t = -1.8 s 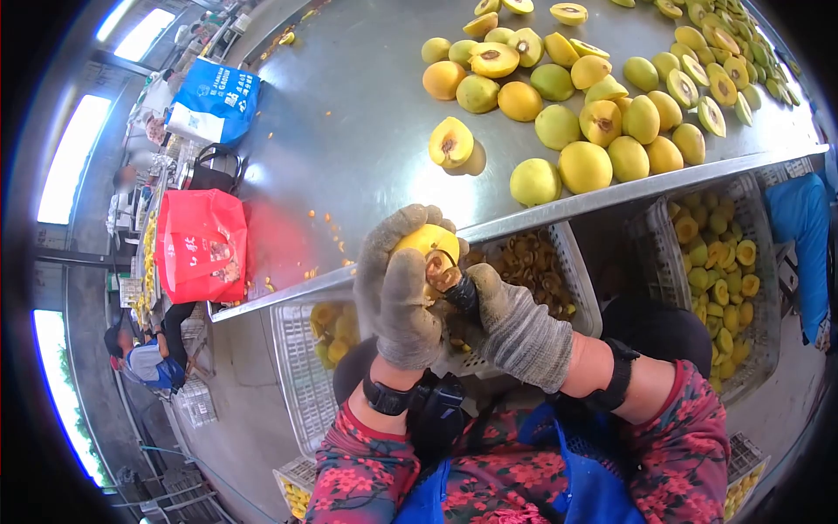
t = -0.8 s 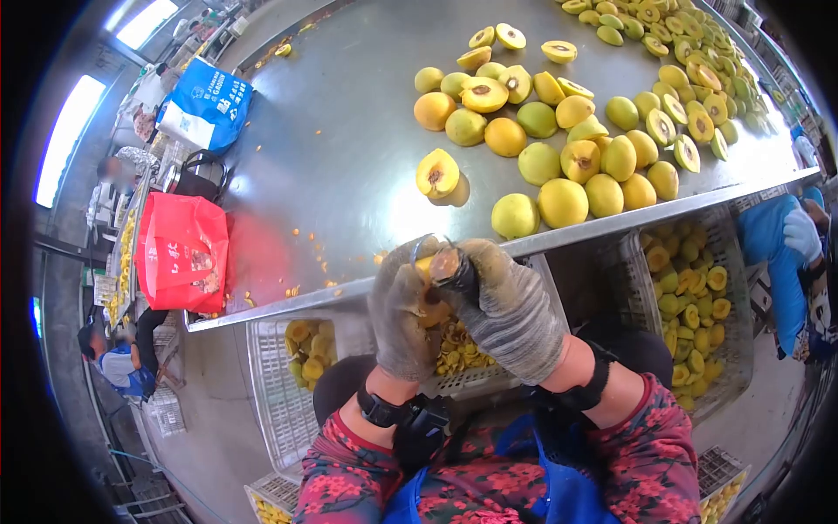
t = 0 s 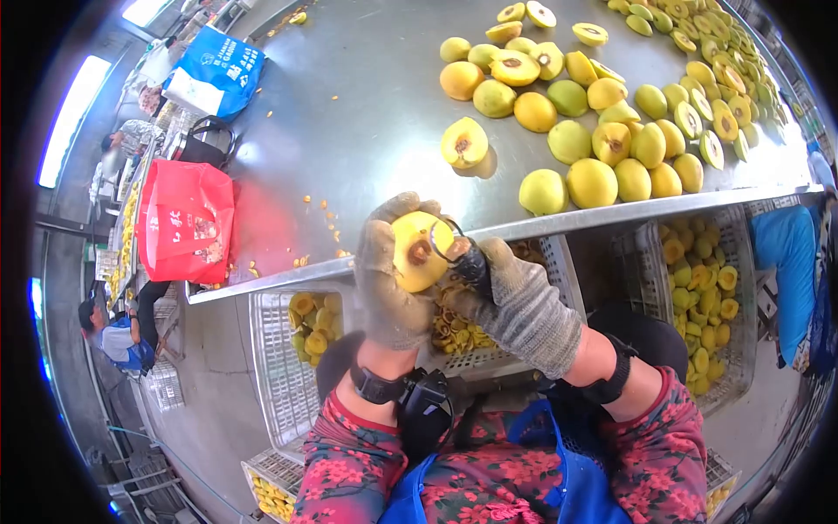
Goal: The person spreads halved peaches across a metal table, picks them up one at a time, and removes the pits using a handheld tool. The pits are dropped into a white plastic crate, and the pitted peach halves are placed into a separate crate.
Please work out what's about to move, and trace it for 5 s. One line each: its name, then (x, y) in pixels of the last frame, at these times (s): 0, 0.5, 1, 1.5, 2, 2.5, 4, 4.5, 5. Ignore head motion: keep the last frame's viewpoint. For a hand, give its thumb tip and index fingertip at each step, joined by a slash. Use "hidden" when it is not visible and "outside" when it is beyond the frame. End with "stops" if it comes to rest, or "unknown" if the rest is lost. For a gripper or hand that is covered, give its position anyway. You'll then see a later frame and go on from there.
black-handled pitting tool: (467, 262) (461, 278) (457, 296) (469, 313) (465, 305) (461, 307) (458, 298) (464, 315) (460, 317)
yellow peach half: (420, 252) (431, 259) (435, 263) (446, 268) (443, 265) (443, 265) (449, 255) (451, 279) (443, 274)
left hand: (365, 227)/(416, 202) (386, 241)/(426, 214) (404, 270)/(428, 227) (446, 261)/(462, 240) (442, 261)/(444, 232) (457, 269)/(441, 233) (440, 247)/(451, 223) (452, 258)/(467, 249) (455, 260)/(467, 251)
right hand: (448, 295)/(463, 251) (457, 299)/(458, 260) (449, 329)/(450, 288) (450, 351)/(462, 304) (448, 345)/(458, 304) (443, 339)/(450, 305) (443, 339)/(443, 296) (440, 357)/(439, 328) (439, 358)/(441, 332)

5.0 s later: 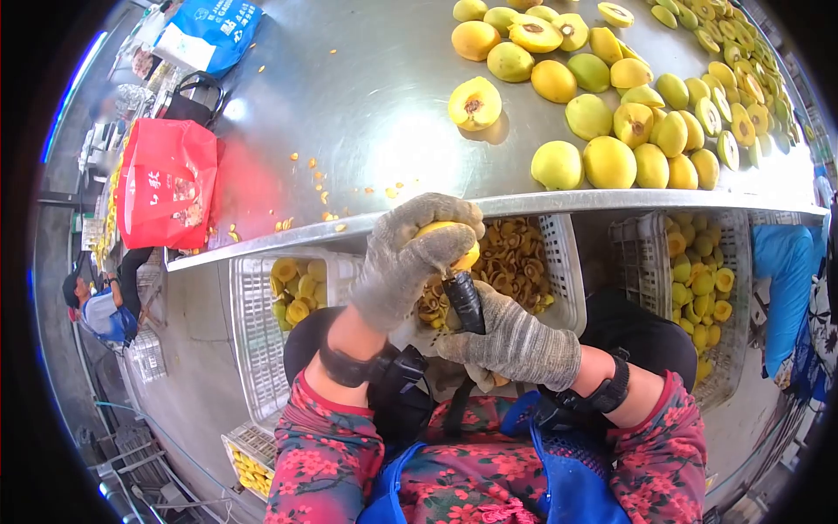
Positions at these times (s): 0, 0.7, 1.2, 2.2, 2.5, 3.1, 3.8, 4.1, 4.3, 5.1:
black-handled pitting tool: (462, 297) (477, 324) (482, 328) (485, 356) (481, 341) (508, 300) (511, 303) (588, 261) (615, 235) (593, 216)
yellow peach half: (449, 248) (455, 267) (458, 268) (461, 282) (457, 282) (284, 270) hidden hidden hidden hidden
yellow peach half: (474, 105) (474, 105) (474, 105) (474, 105) (474, 105) (474, 105) (474, 105) (474, 105) (474, 105) (484, 143)
left hand: (466, 232)/(477, 222) (486, 285)/(500, 253) (490, 284)/(503, 247) (488, 311)/(514, 256) (457, 275)/(504, 239) (231, 236)/(289, 198) (244, 397)/(206, 365) (439, 256)/(397, 203) (461, 118)/(433, 74) (502, 140)/(483, 113)
right hand: (437, 345)/(438, 313) (462, 377)/(469, 363) (472, 389)/(476, 373) (483, 415)/(481, 399) (463, 411)/(461, 378) (539, 318)/(528, 294) (524, 320)/(526, 297) (565, 297)/(585, 251) (584, 270)/(608, 227) (561, 252)/(573, 225)

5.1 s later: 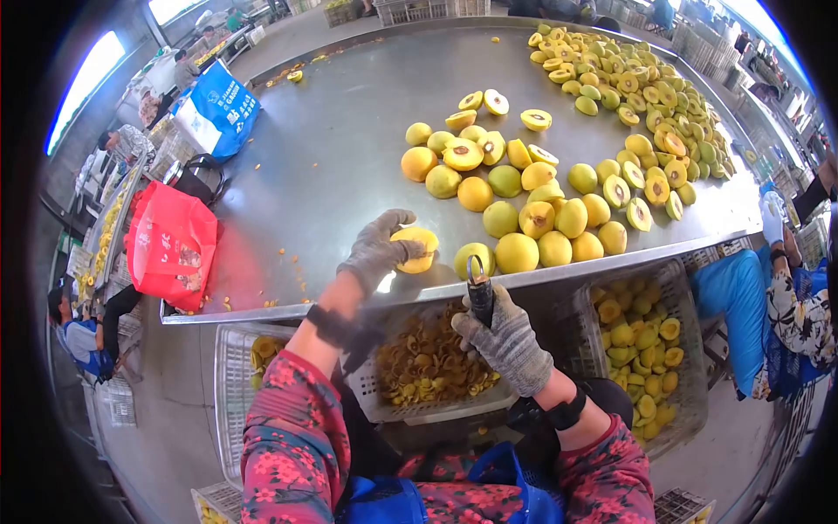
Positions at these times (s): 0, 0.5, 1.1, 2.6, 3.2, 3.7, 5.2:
black-handled pitting tool: (479, 292) (455, 296) (414, 294) (396, 331) (402, 345) (414, 359) (398, 352)
yellow peach half: (415, 249) (416, 312) (393, 315) (380, 307) (390, 312) (398, 326) (367, 331)
left hand: (423, 247)/(414, 227) (419, 303)/(425, 285) (392, 295)/(405, 284) (360, 290)/(380, 277) (381, 295)/(402, 289) (406, 323)/(423, 321) (358, 316)/(378, 307)
right hand: (455, 317)/(467, 300) (433, 318)/(449, 294) (413, 304)/(408, 282) (385, 354)/(392, 325) (389, 372)/(395, 337) (412, 392)/(396, 389) (412, 364)/(410, 349)

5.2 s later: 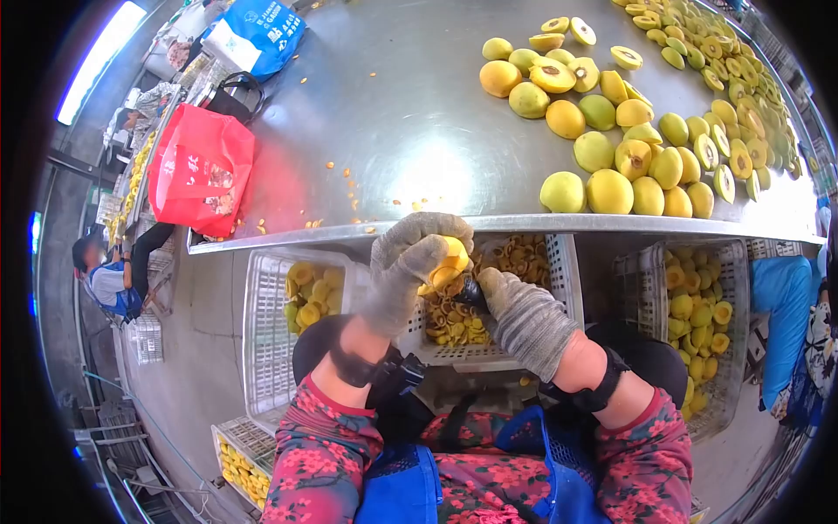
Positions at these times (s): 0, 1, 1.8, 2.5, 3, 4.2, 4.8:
black-handled pitting tool: (470, 291) (524, 326) (526, 264) (504, 278) (505, 271) (559, 211) (549, 227)
greenish-yellow peach half: (562, 193) (577, 190) (498, 227) (500, 241) (499, 231) (512, 235) (503, 235)
left hand: (441, 242)/(462, 233) (585, 211)/(580, 171) (462, 181)/(509, 185) (485, 219)/(510, 204) (488, 214)/(504, 187) (488, 211)/(493, 202) (509, 228)/(523, 213)
right hand: (485, 307)/(485, 288) (544, 333)/(537, 322) (507, 293)/(528, 243) (485, 296)/(499, 263) (484, 306)/(501, 247) (530, 241)/(549, 204) (523, 246)/(532, 208)

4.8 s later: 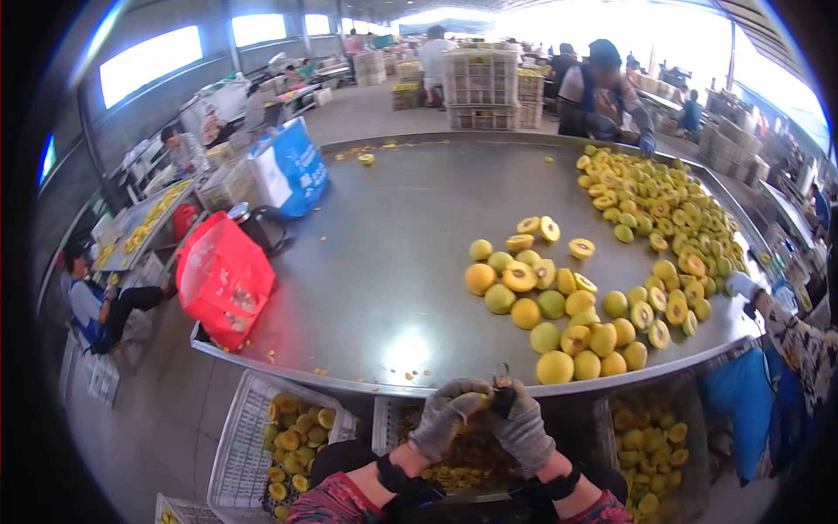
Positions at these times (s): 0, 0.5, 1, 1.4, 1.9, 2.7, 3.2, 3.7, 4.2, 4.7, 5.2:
black-handled pitting tool: (503, 396) (502, 397) (499, 397) (494, 400) (463, 414) (454, 422) (451, 430) (460, 436) (467, 456) (480, 456) (469, 457)
greenish-yellow peach half: (473, 401) (469, 403) (467, 398) (466, 399) (447, 391) (453, 397) (458, 397) (464, 401) (468, 420) (476, 423) (469, 420)
left hand: (477, 397)/(486, 388) (479, 402)/(482, 387) (469, 394)/(479, 381) (471, 399)/(474, 384) (433, 375)/(448, 360) (447, 396)/(454, 373) (454, 398)/(460, 375) (466, 405)/(475, 386) (476, 431)/(488, 417) (478, 432)/(497, 419) (469, 424)/(491, 413)
right hand: (485, 408)/(492, 384) (478, 408)/(489, 393) (478, 404)/(489, 390) (475, 411)/(489, 394) (449, 431)/(463, 408) (438, 438)/(451, 414) (431, 446)/(442, 421) (445, 458)/(446, 443) (454, 478)/(452, 468) (479, 478)/(477, 485) (457, 487)/(463, 480)

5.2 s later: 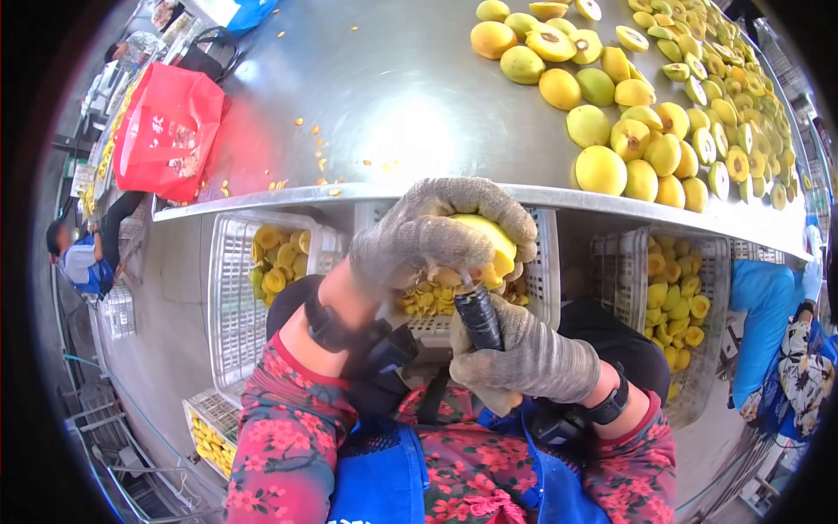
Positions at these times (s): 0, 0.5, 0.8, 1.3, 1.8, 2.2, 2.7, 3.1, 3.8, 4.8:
black-handled pitting tool: (478, 316) (470, 304) (458, 283) (461, 300) (485, 283) (481, 272) (488, 270) (694, 120) (600, 75) outside
greenish-yellow peach half: (481, 248) (473, 237) (456, 224) (312, 176) hidden hidden hidden hidden hidden hidden
peach pit with yellow flesh: hidden (462, 256) (447, 262) (441, 291) (466, 266) (460, 255) hidden hidden hidden hidden
pile of peach halves: (598, 96) (598, 96) (598, 96) (598, 96) (598, 96) (598, 96) (598, 96) (597, 95) (551, 103) (502, 111)
left hand: (481, 260)/(521, 235) (473, 214)/(511, 202) (448, 193)/(479, 180) (342, 171)/(332, 159) (257, 185)/(246, 182) (479, 256)/(469, 216) (484, 222)/(483, 209) (503, 206)/(482, 180) (469, 157)/(454, 132) (428, 121)/(414, 106)
right hand: (457, 376)/(467, 359) (448, 350)/(443, 310) (444, 304)/(444, 252) (494, 308)/(486, 289) (509, 294)/(504, 279) (500, 282)/(499, 270) (510, 286)/(507, 272) (680, 125)/(687, 108) (596, 88)/(598, 72) (512, 4)/outside

